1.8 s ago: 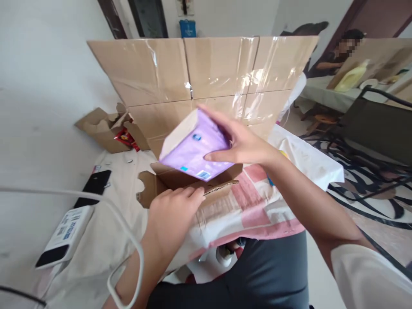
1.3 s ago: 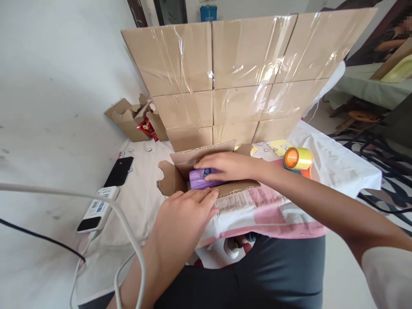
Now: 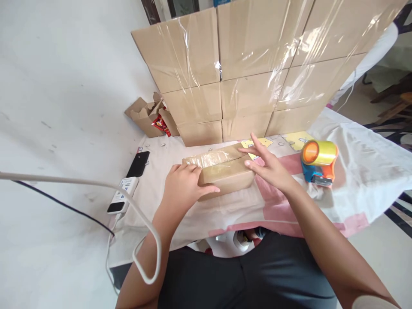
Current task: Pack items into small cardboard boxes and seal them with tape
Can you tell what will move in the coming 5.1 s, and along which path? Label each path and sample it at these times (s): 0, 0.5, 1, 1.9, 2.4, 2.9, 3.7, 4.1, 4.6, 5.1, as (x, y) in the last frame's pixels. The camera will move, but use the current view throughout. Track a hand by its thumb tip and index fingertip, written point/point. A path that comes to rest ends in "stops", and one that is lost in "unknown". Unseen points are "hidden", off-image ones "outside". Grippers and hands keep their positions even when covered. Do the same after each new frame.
small cardboard box: (220, 170) (218, 159) (214, 157) stops
tape dispenser with yellow roll: (318, 162) (314, 163) (274, 162) (290, 166) (307, 168) (315, 174) (307, 178) (304, 173) (296, 179) (287, 186)
strip of clear tape: hidden hidden hidden (263, 201) (269, 213) (257, 217) (275, 219) (269, 214) (271, 219) (271, 219)
left hand: (217, 187)/(202, 175) (217, 171)/(209, 152) (212, 166)/(211, 158) (265, 211)/(263, 232) (270, 228)/(267, 249) (252, 226)/(244, 211) (283, 221)/(271, 209) (274, 219)/(262, 206) (272, 214)/(264, 218) (272, 215)/(264, 219)
right hand: (244, 162)/(249, 133) (307, 158)/(311, 157) (268, 159)/(267, 153) (316, 155)/(296, 170) (334, 162)/(300, 168) (330, 169)/(302, 172) (325, 165)/(300, 175) (313, 167)/(298, 177) (310, 166)/(296, 178) unknown

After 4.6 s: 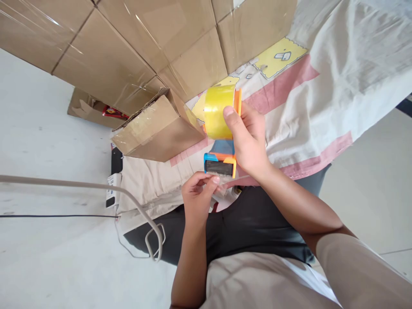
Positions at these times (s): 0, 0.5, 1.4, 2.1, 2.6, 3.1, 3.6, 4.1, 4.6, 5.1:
tape dispenser with yellow roll: (221, 129) (219, 140) (215, 158) (245, 115) (259, 116) stops
strip of clear tape: (219, 180) (217, 181) (218, 193) (207, 187) (191, 160) (148, 144) (138, 108) (146, 110) (144, 119) (156, 117)
left hand: (217, 176)/(214, 180) (216, 177)/(213, 182) (220, 192)/(216, 194) (200, 179)/(200, 178) (176, 169)/(184, 172) (150, 161)/(146, 153) (159, 142)/(143, 123) (160, 147)/(159, 132) (154, 145)/(144, 127) (155, 143)/(161, 128)

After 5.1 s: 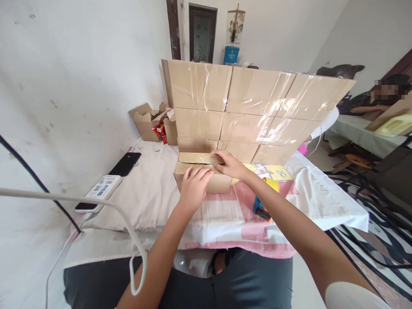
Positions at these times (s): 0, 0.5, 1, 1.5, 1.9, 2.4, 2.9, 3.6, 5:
small cardboard box: (204, 173) (204, 173) (204, 172) (204, 172) (205, 173) (207, 168) (209, 169) (209, 169) (213, 170)
small white sticker: hidden hidden hidden hidden (238, 162) (245, 167) (245, 162) (235, 183) hidden
left hand: (205, 180)/(215, 172) (204, 181)/(214, 172) (207, 187)/(213, 184) (212, 191)/(217, 193) (195, 180)/(200, 180) (202, 181)/(206, 180) (218, 194)/(221, 195) (233, 181)/(233, 185) (214, 168)/(215, 166)
right hand: (215, 165)/(209, 155) (210, 163)/(209, 154) (254, 172)/(251, 169) unknown

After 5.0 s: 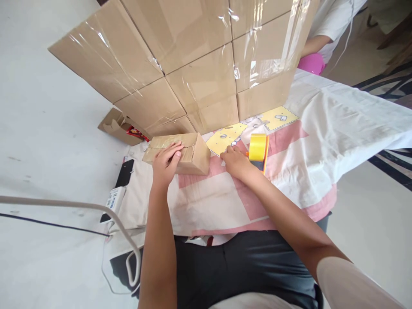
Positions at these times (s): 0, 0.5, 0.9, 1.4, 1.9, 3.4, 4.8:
small cardboard box: (178, 154) (177, 154) (177, 154) (177, 155) (177, 154) (333, 70) hidden
small white sticker: hidden hidden (204, 156) (203, 156) (204, 156) (334, 90) hidden
left hand: (179, 151)/(184, 147) (179, 152)/(184, 147) (179, 152)/(184, 147) (179, 151)/(185, 147) (179, 151)/(186, 147) (195, 185)/(196, 174) (112, 131)/(120, 135)
right hand: (231, 163)/(222, 162) (216, 154)/(211, 154) (206, 157)/(203, 155) (204, 168)/(205, 152) (203, 173)/(199, 155) (308, 111)/(364, 78) (136, 137)/(137, 128)

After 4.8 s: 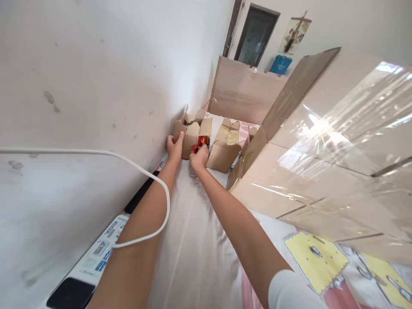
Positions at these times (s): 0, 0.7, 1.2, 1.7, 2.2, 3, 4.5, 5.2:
small cardboard box: (188, 137) hidden hidden outside hidden hidden outside outside
red snack packet: (202, 143) (342, 228) outside outside outside outside hidden hidden
right hand: (193, 154)/(201, 145) outside unknown

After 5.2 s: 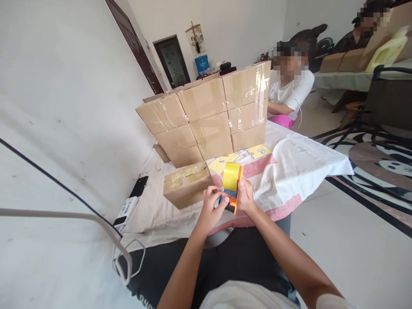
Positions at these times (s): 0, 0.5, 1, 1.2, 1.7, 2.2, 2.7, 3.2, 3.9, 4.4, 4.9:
tape dispenser with yellow roll: (231, 185) (242, 170) (302, 230) (283, 182) (247, 169) stops
strip of clear tape: hidden (231, 201) (208, 220) (207, 218) (195, 207) (188, 186) (190, 175) hidden hidden hidden hidden
small white sticker: hidden hidden hidden hidden hidden hidden hidden hidden (260, 149) (260, 142) (227, 174)
left hand: (228, 198)/(230, 200) (229, 207)/(232, 217) (209, 229)/(211, 236) (201, 219)/(204, 223) (191, 203)/(187, 195) (182, 203)/(173, 192) (194, 193)/(192, 182) (197, 187)/(192, 178) (198, 190)/(195, 181) (197, 189)/(195, 180) (189, 193)/(190, 188)
right hand: (240, 181)/(235, 190) (254, 158)/(247, 170) (306, 205)/(289, 218) (313, 174)/(296, 176) (248, 164)/(250, 159) (190, 170)/(192, 174) (188, 170)/(188, 170) (246, 140)/(248, 138) (261, 151)/(259, 150) (258, 141)/(260, 142) (228, 172)/(230, 175)

